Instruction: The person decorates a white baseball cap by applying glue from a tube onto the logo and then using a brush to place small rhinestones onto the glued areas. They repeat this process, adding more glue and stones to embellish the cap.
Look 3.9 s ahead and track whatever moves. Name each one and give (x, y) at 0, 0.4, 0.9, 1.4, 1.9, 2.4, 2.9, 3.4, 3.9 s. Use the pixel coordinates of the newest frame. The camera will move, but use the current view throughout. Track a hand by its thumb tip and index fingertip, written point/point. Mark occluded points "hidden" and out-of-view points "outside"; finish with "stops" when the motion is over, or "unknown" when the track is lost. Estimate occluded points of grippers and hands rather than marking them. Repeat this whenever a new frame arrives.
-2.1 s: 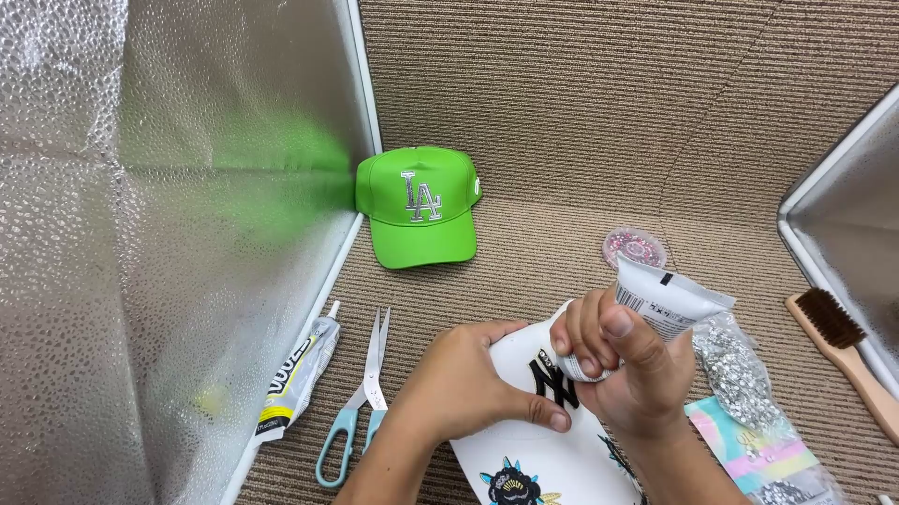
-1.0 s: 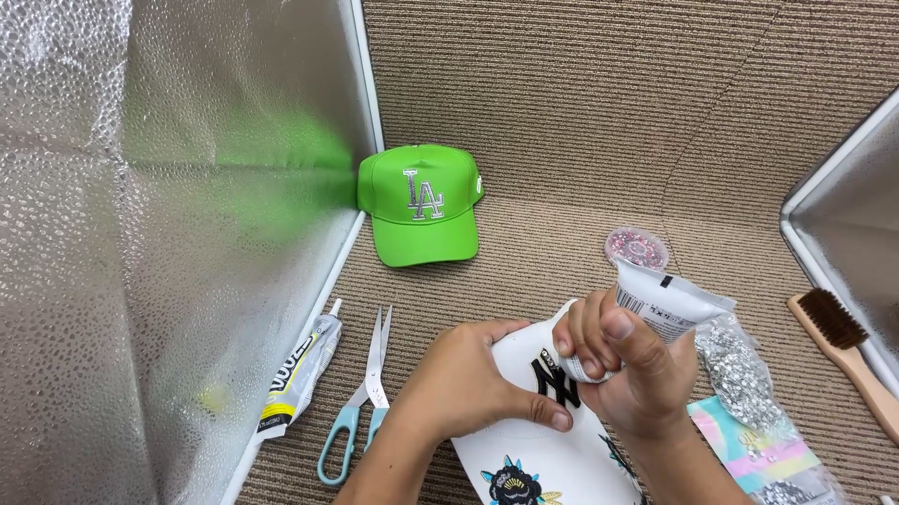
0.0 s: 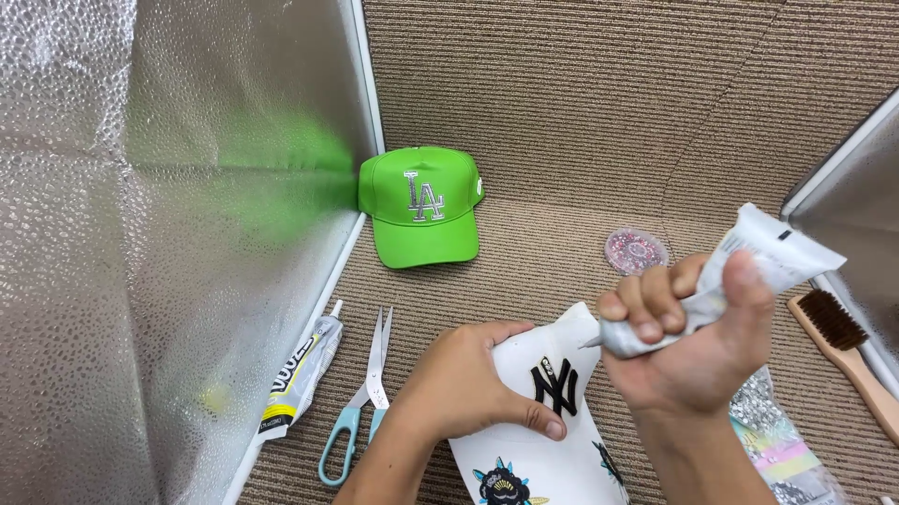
white NY baseball cap: (541, 414) (540, 416) (522, 428) (515, 422) (519, 414) (513, 397) (550, 410) stops
E7000 glue tube, uncapped: (716, 290) (733, 273) (605, 313) (623, 336) stops
black rhinestone picker pen: hidden hidden (674, 399) (669, 363) (797, 327) outside outside outside outside
left hand: (547, 444)/(536, 347) (545, 455)/(534, 329) (527, 439)/(528, 335) (538, 356)/(515, 307) (520, 323)/(510, 305) (504, 305)/(503, 298) (693, 465)/(688, 454) (799, 465)/(776, 442) (766, 450)/(770, 443)
right hand: (735, 256)/(691, 297) (795, 250)/(739, 250) (599, 328)/(620, 296) (681, 358)/(686, 365) (781, 322)/(775, 328) (864, 443)/(869, 436) (839, 440)/(834, 438) (853, 435)/(846, 428) (853, 438)/(847, 431)

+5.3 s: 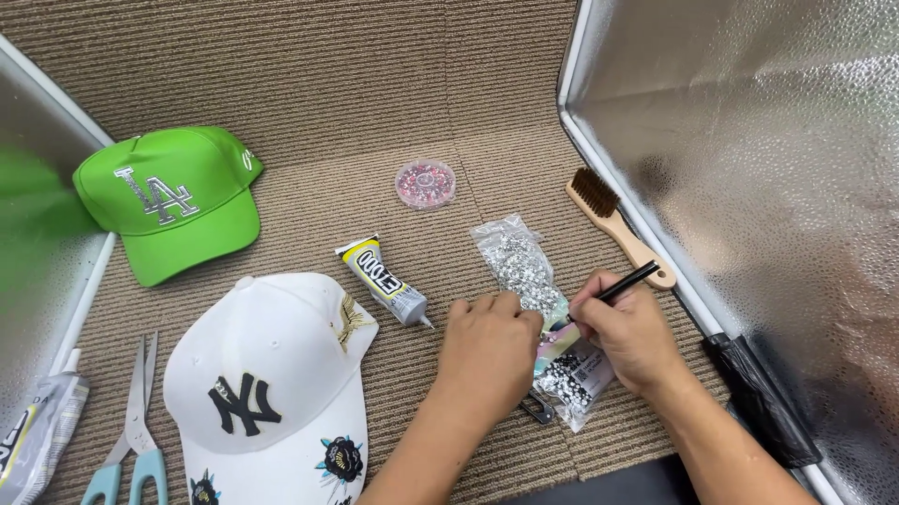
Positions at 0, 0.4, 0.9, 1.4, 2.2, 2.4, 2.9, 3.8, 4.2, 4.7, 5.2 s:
white NY baseball cap: (270, 390) (270, 390) (270, 390) (270, 390) (270, 390) (270, 390) (270, 390) (270, 390) (270, 390) (270, 390) (263, 416)
black rhinestone picker pen: (607, 295) (601, 295) (591, 302) (594, 305) (598, 302) (592, 304) (591, 304) (576, 309) (572, 312) (595, 301) (533, 282)
left hand: (525, 336)/(524, 333) (523, 345)/(518, 347) (521, 347)/(515, 329) (520, 350)/(519, 344) (531, 350)/(517, 343) (531, 342)/(518, 337) (525, 341)/(510, 344) (508, 348)/(509, 338) (509, 347)/(510, 337) (486, 309)/(484, 277) (203, 453)/(236, 264)
right hand: (577, 314)/(577, 314) (565, 312)/(562, 310) (565, 322)/(559, 322) (573, 325)/(566, 328) (577, 315)/(571, 322) (570, 322)/(566, 332) (568, 319)/(563, 330) (550, 326)/(542, 328) (547, 330)/(541, 331) (559, 311)/(555, 310) (515, 295)/(505, 295)

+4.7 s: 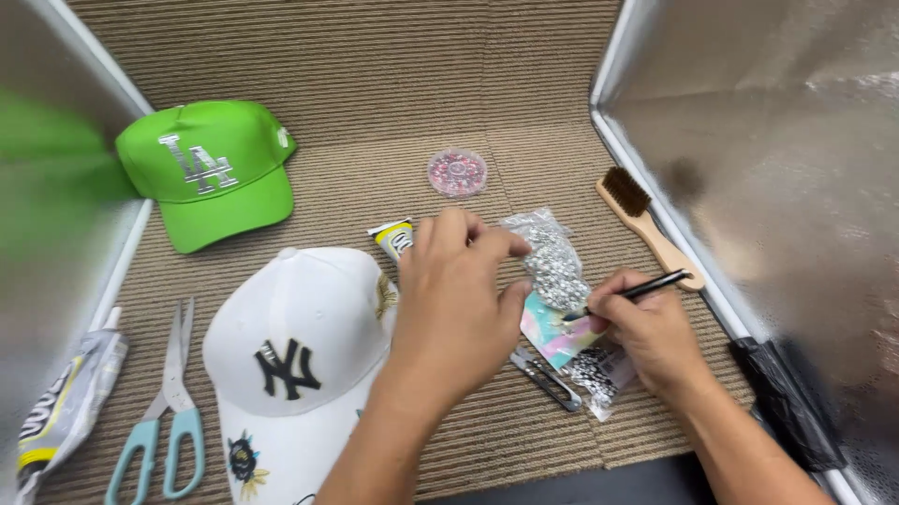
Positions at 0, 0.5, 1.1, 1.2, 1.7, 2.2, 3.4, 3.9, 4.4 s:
white NY baseball cap: (298, 368) (295, 379) (270, 380) (270, 380) (270, 375) (269, 380) stops
black rhinestone picker pen: (627, 295) (571, 269) (369, 296) (373, 307) (401, 343) (399, 350) (382, 360) (396, 351) (380, 368)
left hand: (525, 291)/(525, 259) (244, 407)/(279, 227) (190, 442)/(258, 262) (183, 434)/(263, 264) (191, 420)/(248, 275) (191, 427)/(250, 279) (199, 426)/(253, 279) stops
right hand: (589, 302)/(584, 301) (551, 281)/(541, 280) (347, 320)/(341, 310) (347, 328)/(340, 317) (356, 351)/(359, 342) (349, 357)/(356, 349) (328, 366)/(336, 355) (350, 364)/(349, 353) (326, 373)/(332, 362)

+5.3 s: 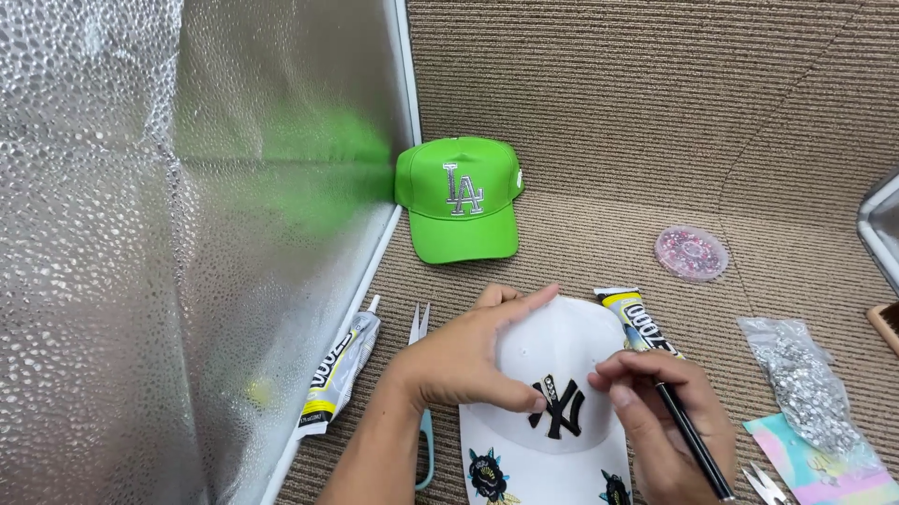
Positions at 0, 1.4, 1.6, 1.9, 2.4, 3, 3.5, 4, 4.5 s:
black rhinestone picker pen: (684, 428) (659, 421) (659, 421) (659, 420) (671, 415) (662, 417) (658, 417) (676, 446) (666, 423)
left hand: (530, 409)/(549, 291) (545, 390)/(554, 291) (541, 386)/(555, 290) (548, 384)/(556, 290) (543, 380)/(554, 286) (539, 392)/(556, 289) (544, 392)/(555, 291) (536, 424)/(548, 293) (480, 265)/(492, 291)
right hand: (618, 398)/(628, 363) (597, 411)/(598, 367) (596, 412)/(597, 368) (598, 411)/(598, 369) (622, 399)/(612, 362) (608, 405)/(605, 365) (606, 408)/(603, 364) (642, 425)/(610, 399) (644, 386)/(635, 365)

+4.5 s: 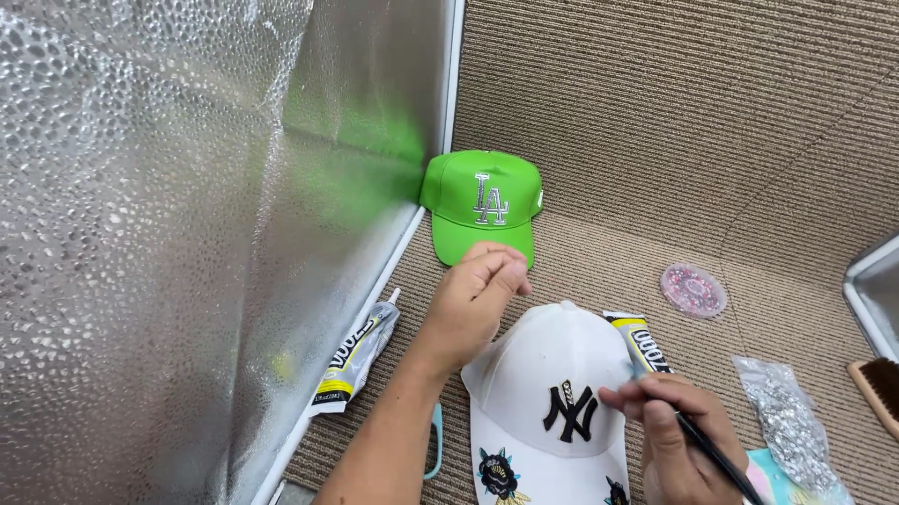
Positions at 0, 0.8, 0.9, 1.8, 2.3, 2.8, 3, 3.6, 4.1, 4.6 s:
white NY baseball cap: (551, 414) (548, 414) (548, 415) (565, 414) (567, 409) (582, 398) (597, 410) (605, 420) stops
E7000 glue tube, uncapped: (643, 348) (643, 348) (643, 348) (643, 348) (661, 362) (739, 311) outside outside outside outside
black rhinestone picker pen: (698, 438) (633, 414) (633, 415) (748, 385) (789, 405) (858, 438) (858, 438) (858, 438) (858, 438) hidden
left hand: (518, 270)/(524, 297) (554, 286)/(545, 280) (555, 287)/(546, 280) (541, 282)/(529, 293) (534, 257)/(535, 274) (530, 292)/(530, 303) (544, 296)/(537, 307) (564, 310)/(560, 315) (560, 306)/(553, 319) (539, 297)/(550, 324)
right hand: (660, 407)/(652, 386) (568, 406)/(601, 359) (568, 405)/(600, 359) (737, 365)/(724, 345) (667, 384)/(670, 355) (731, 362)/(754, 336) outside outside outside outside

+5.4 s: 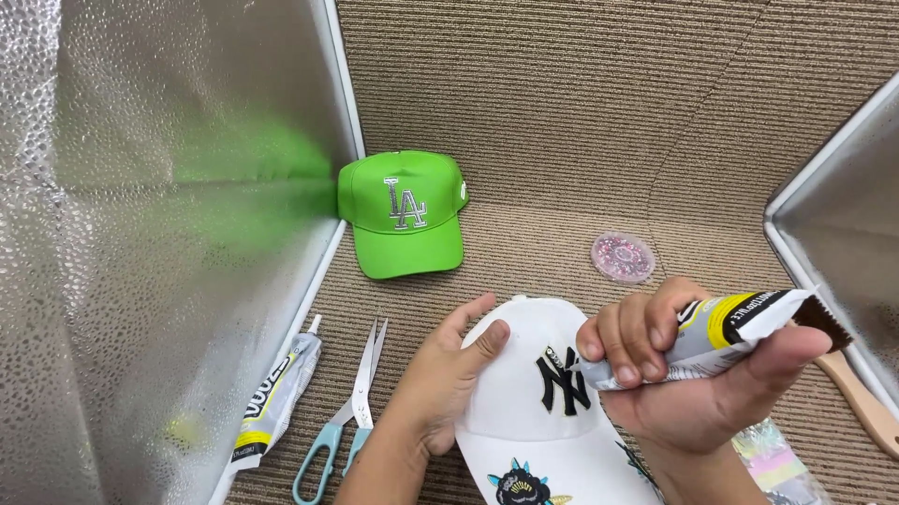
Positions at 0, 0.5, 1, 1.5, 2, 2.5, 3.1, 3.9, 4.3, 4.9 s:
E7000 glue tube, uncapped: (698, 338) (690, 342) (683, 342) (681, 340) (677, 337) (672, 337) (668, 337) (697, 316) (700, 262) (678, 294)
right hand: (830, 359)/(668, 358) (811, 359)/(662, 359) (796, 359)/(659, 360) (781, 354)/(655, 364) (768, 345)/(651, 360) (759, 342)/(649, 357) (750, 349)/(643, 361) (750, 318)/(654, 302) (663, 309)/(684, 202) (771, 331)/(651, 298)

